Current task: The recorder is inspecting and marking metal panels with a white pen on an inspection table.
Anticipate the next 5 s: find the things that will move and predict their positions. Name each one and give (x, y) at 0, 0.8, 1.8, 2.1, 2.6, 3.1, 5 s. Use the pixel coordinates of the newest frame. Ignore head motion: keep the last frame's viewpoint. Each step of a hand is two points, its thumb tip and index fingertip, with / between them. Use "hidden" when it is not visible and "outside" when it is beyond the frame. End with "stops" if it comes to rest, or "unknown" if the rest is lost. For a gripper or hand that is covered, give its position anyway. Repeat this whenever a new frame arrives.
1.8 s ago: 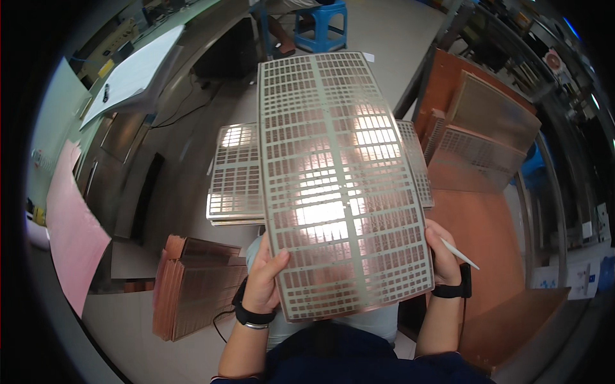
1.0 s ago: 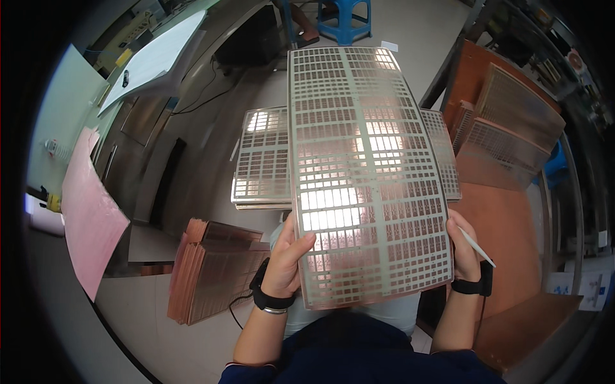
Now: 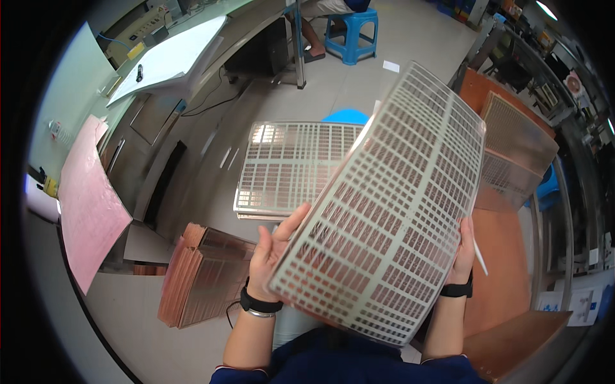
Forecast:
copper grid panel: (402, 209) (373, 218) (368, 221) (381, 222) (396, 222) (392, 221) (385, 244)
white pen: (479, 255) (503, 274) (510, 261) (510, 254) (504, 251) (500, 257) hidden
left hand: (258, 223)/(306, 208) (255, 231)/(268, 225) (241, 236)/(244, 239) (236, 234)/(241, 239) (233, 232)/(238, 236) (236, 231)/(241, 234) (246, 234)/(237, 213)
right hand: (465, 220)/(456, 204) (494, 245)/(493, 233) (498, 232)/(492, 223) (492, 226)/(483, 219) (488, 226)/(475, 220) (487, 229)/(476, 223) (505, 220)/(496, 210)

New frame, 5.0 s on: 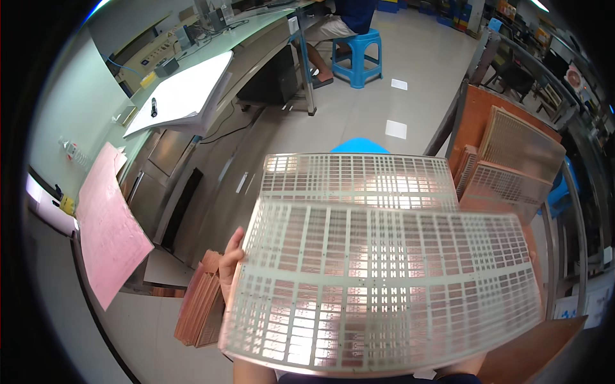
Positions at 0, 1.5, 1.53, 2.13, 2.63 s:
copper grid panel: (384, 283) (348, 196) (349, 199) (362, 228) (356, 236)
white pen: hidden (461, 295) (459, 297) (474, 293) (469, 293)
left hand: (249, 271)/(242, 251) (331, 275)/(331, 245) (329, 274)/(326, 244) (301, 267)/(304, 245) (292, 269)/(300, 249)
right hand: (519, 247)/(511, 236) (450, 267)/(445, 251) (446, 271)/(440, 254) (449, 268)/(433, 263) (444, 274)/(427, 269)

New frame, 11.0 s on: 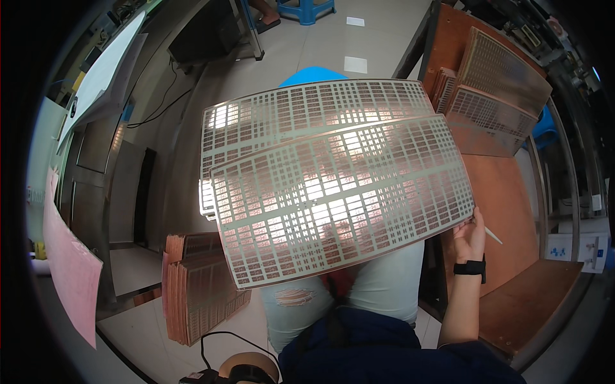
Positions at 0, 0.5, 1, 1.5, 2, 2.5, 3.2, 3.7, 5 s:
copper grid panel: (346, 194) (347, 194) (346, 193) (349, 191) (346, 197) (342, 191) (348, 191) (347, 189) (367, 209)
white pen: (491, 234) (492, 235) (491, 234) (491, 234) (491, 233) (491, 232) (487, 228) (494, 231) (491, 221)

